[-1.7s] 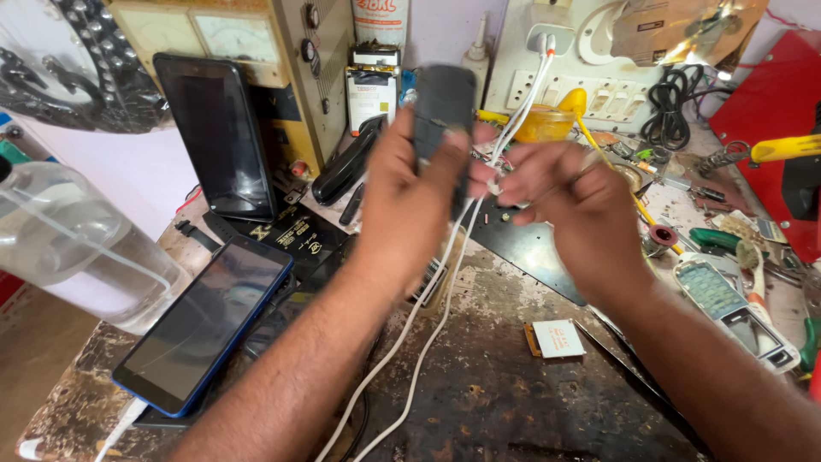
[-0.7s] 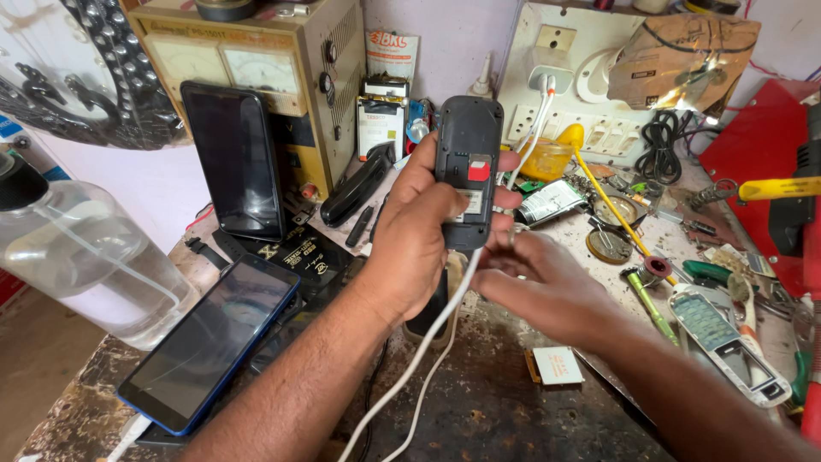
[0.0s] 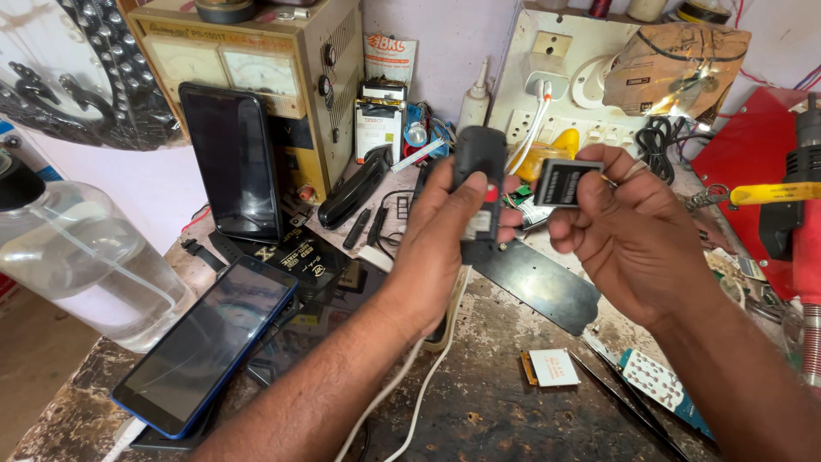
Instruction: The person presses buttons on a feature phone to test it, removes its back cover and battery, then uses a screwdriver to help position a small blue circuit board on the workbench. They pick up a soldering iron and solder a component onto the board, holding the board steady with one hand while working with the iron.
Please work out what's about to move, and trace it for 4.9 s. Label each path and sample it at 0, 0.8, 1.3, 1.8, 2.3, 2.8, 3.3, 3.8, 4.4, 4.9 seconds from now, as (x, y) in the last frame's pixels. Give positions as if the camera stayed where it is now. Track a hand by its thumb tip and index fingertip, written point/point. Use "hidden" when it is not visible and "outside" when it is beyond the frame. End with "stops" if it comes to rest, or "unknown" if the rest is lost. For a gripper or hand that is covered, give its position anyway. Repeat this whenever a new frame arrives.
black Samsung feature phone: (477, 186) (482, 198) (499, 203) (510, 214) (511, 228) (516, 220) (509, 226) (509, 219) (512, 217) (519, 221)
Samsung phone battery: (566, 184) (483, 218) (499, 226) hidden hidden hidden hidden hidden hidden hidden
left hand: (477, 180)/(498, 167) (435, 172)/(498, 172) (477, 202)/(503, 164) (514, 247)/(487, 147) (522, 261)/(496, 162) (518, 256)/(508, 155) (510, 259)/(500, 165) (509, 254)/(499, 164) (511, 254)/(504, 166) (516, 257)/(512, 171)
right hand: (599, 180)/(578, 160) (478, 256)/(517, 190) (509, 228)/(509, 192) (526, 282)/(525, 229) (525, 298)/(526, 247) (525, 292)/(536, 224) (518, 296)/(519, 262) (514, 294)/(511, 285) (514, 293)/(513, 287) (524, 294)/(522, 259)

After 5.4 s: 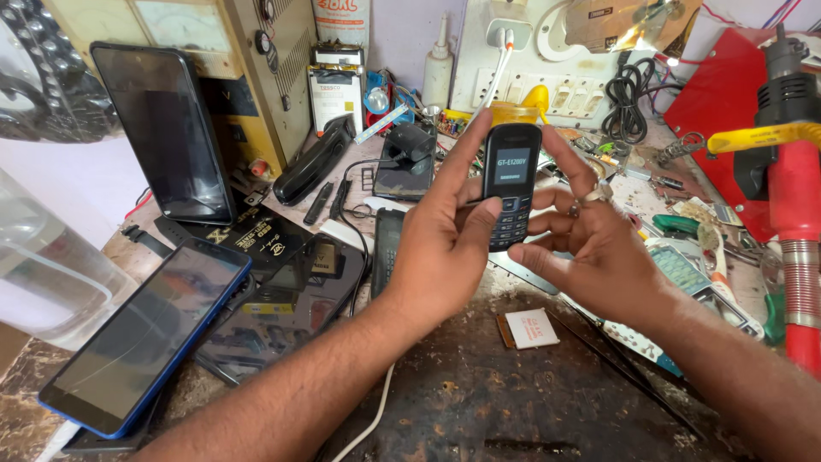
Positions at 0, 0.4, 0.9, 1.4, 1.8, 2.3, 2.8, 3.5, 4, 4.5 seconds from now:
black Samsung feature phone: (511, 186) (509, 193) (518, 191) (515, 180) (502, 179) (487, 183) (476, 204) (453, 194) (459, 202) (456, 192)
Samsung phone battery: hidden hidden hidden hidden hidden (494, 206) (474, 229) (457, 222) (463, 232) (461, 218)
green screwdriver: (640, 279) (640, 279) (640, 279) (640, 279) (640, 279) (640, 279) (640, 279) (640, 279) (599, 247) (545, 254)
white phone front housing: (703, 289) (703, 289) (703, 289) (703, 289) (703, 289) (703, 289) (703, 289) (703, 289) (703, 289) (637, 331)
left hand: (492, 212)/(479, 118) (488, 177)/(507, 159) (492, 177)/(499, 121) (504, 195)/(480, 105) (510, 207)/(467, 86) (501, 198)/(498, 109) (492, 212)/(509, 139) (469, 189)/(475, 141) (476, 204)/(482, 159) (470, 174)/(475, 130)
right hand: (514, 255)/(546, 135) (503, 280)/(544, 134) (509, 277)/(552, 126) (505, 257)/(524, 154) (498, 266)/(519, 172) (495, 273)/(499, 193) (596, 248)/(608, 236) (599, 275)/(608, 242) (605, 249)/(585, 214) (517, 268)/(519, 253)

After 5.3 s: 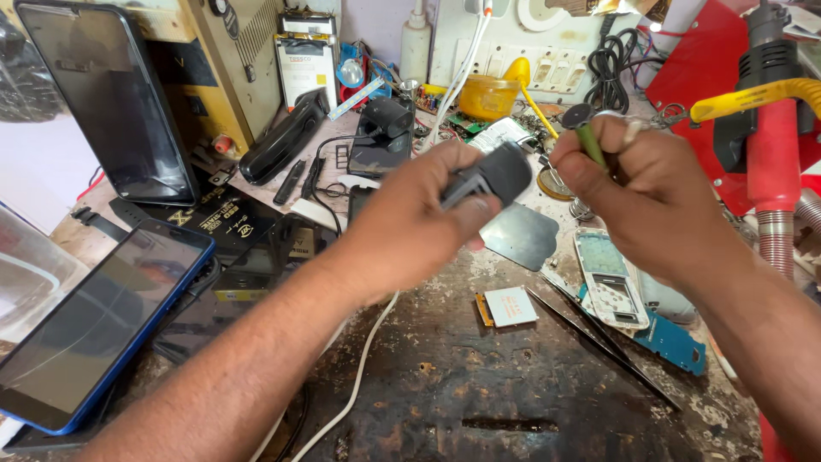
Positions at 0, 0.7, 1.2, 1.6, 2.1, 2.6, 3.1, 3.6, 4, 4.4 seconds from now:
black Samsung feature phone: (485, 184) (510, 220) (518, 213) (523, 224) (522, 224) (522, 221) (521, 210) (513, 206) (508, 205) (504, 238)
Samsung phone battery: (470, 194) (498, 227) (492, 215) (496, 222) (495, 221) (495, 221) (495, 218) (490, 214) (492, 217) (489, 251)
green screwdriver: (594, 150) (577, 186) (705, 95) (666, 163) (664, 165) (653, 180) (639, 201) (619, 192) (594, 216) (554, 173)
left hand: (497, 208)/(495, 180) (519, 246)/(527, 193) (531, 230)/(535, 183) (530, 237)/(537, 191) (529, 237)/(535, 193) (527, 239)/(536, 182) (527, 235)/(540, 191) (524, 226)/(527, 186) (526, 225)/(533, 198) (506, 237)/(512, 225)
right hand: (550, 172)/(545, 176) (533, 202)/(585, 225) (677, 116)/(679, 85) (616, 171)/(641, 153) (616, 174)/(648, 150) (610, 183)/(635, 167) (593, 208)/(658, 172) (617, 213)/(687, 166) (564, 221)/(646, 182) (536, 189)/(550, 160)

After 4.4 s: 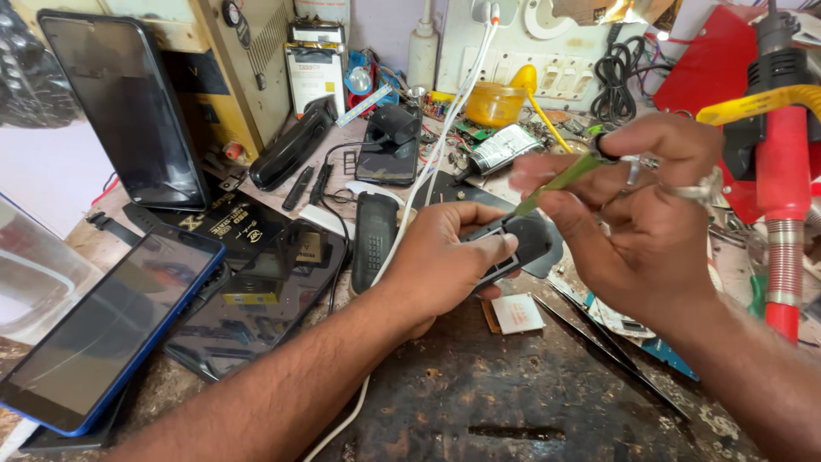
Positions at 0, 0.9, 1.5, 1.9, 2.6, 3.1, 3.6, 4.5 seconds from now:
black Samsung feature phone: (511, 244) (501, 254) (495, 256) (490, 222) (478, 198) (504, 191) (520, 197) (511, 197)
Samsung phone battery: (495, 257) (487, 261) (485, 260) (478, 225) hidden hidden hidden hidden
green screwdriver: (561, 181) (540, 194) (540, 199) (668, 105) (546, 228) (549, 232) (555, 238) (555, 238)
left hand: (512, 243)/(518, 231) (506, 251)/(513, 239) (504, 251)/(507, 237) (503, 224)/(499, 204) (516, 230)/(471, 126) (511, 191)/(509, 142) (524, 213)/(534, 161) (518, 208)/(517, 159)
right hand: (543, 196)/(557, 167) (528, 224)/(578, 174) (516, 227)/(587, 179) (592, 135)/(638, 107) (534, 202)/(542, 186) (510, 227)/(500, 197) (556, 213)/(560, 179) (551, 214)/(536, 181)

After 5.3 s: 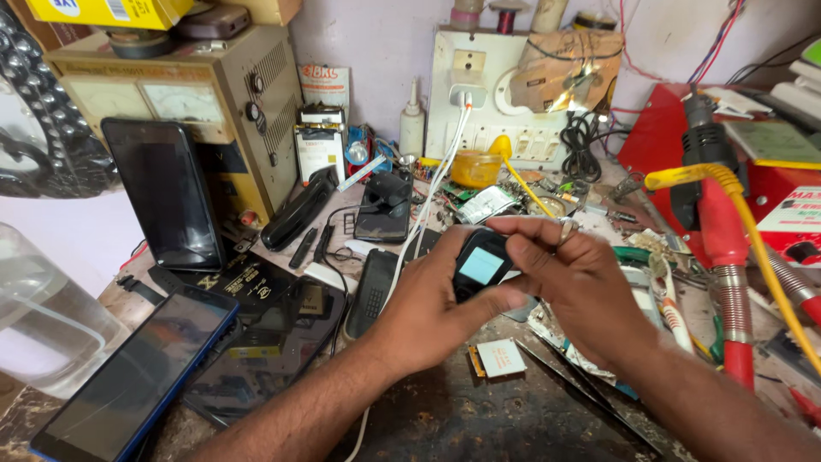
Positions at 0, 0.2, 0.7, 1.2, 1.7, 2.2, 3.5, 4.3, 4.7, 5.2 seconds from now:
black Samsung feature phone: (480, 269) (480, 274) (476, 277) (475, 282) (472, 274) (514, 246) (498, 270) (484, 242) (480, 240) (480, 236)
black phone back cover: (372, 294) (372, 294) (372, 294) (372, 294) (372, 294) (372, 294) (469, 292) (457, 259) stops
left hand: (516, 298)/(494, 238) (502, 301)/(485, 230) (493, 298)/(482, 243) (500, 313)/(486, 245) (481, 296)/(467, 240) (384, 235)/(356, 214) (485, 267)/(478, 217) (471, 248)/(459, 187) (464, 238)/(455, 175) (463, 239)/(456, 168)
right hand: (519, 244)/(495, 228) (524, 245)/(493, 237) (492, 316)/(491, 262) (482, 324)/(484, 265) (496, 285)/(490, 263) (530, 230)/(524, 222) (519, 244)/(526, 214) (515, 263)/(500, 205) (511, 265)/(496, 210) (511, 264)/(497, 213)

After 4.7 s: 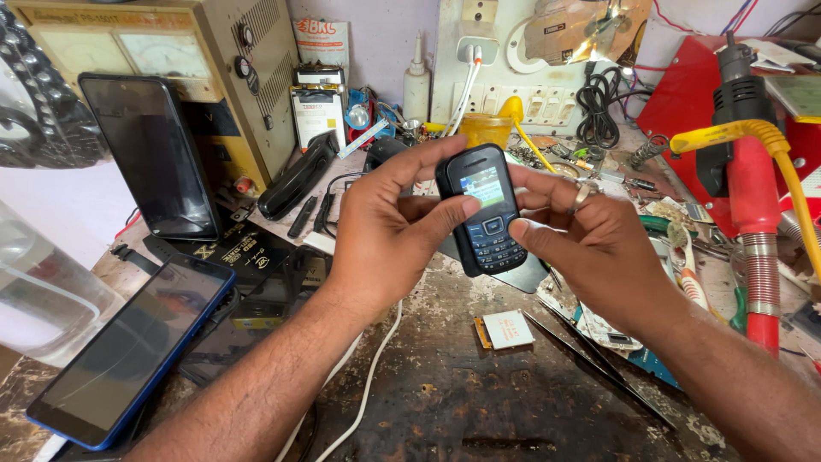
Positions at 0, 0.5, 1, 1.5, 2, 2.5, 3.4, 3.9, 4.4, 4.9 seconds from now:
black Samsung feature phone: (488, 209) (488, 204) (484, 218) (517, 201) (523, 192) (516, 190) (520, 198) (550, 176) (524, 189) (529, 186)
black phone back cover: (460, 226) (464, 229) (458, 220) (475, 207) (493, 193) (513, 177) hidden hidden hidden hidden
translucent yellowish phone case: (373, 267) (373, 267) (373, 267) (373, 267) (373, 267) (373, 267) (373, 267) (373, 267) (350, 167) (476, 225)
left hand: (471, 207)/(462, 139) (469, 207)/(463, 132) (465, 204)/(473, 143) (502, 234)/(510, 189) (478, 196)/(508, 175) (477, 198)/(500, 173) (462, 188)/(501, 166) (374, 227)/(359, 213) (333, 138)/(321, 145) (467, 185)/(501, 189)
right hand: (519, 236)/(505, 178) (520, 235)/(505, 181) (508, 238)/(509, 189) (534, 211)/(541, 157) (548, 198)/(548, 166) (553, 187)/(539, 157) (541, 207)/(540, 170) (563, 181)/(562, 151) (539, 199)/(549, 133) (535, 194)/(557, 127)

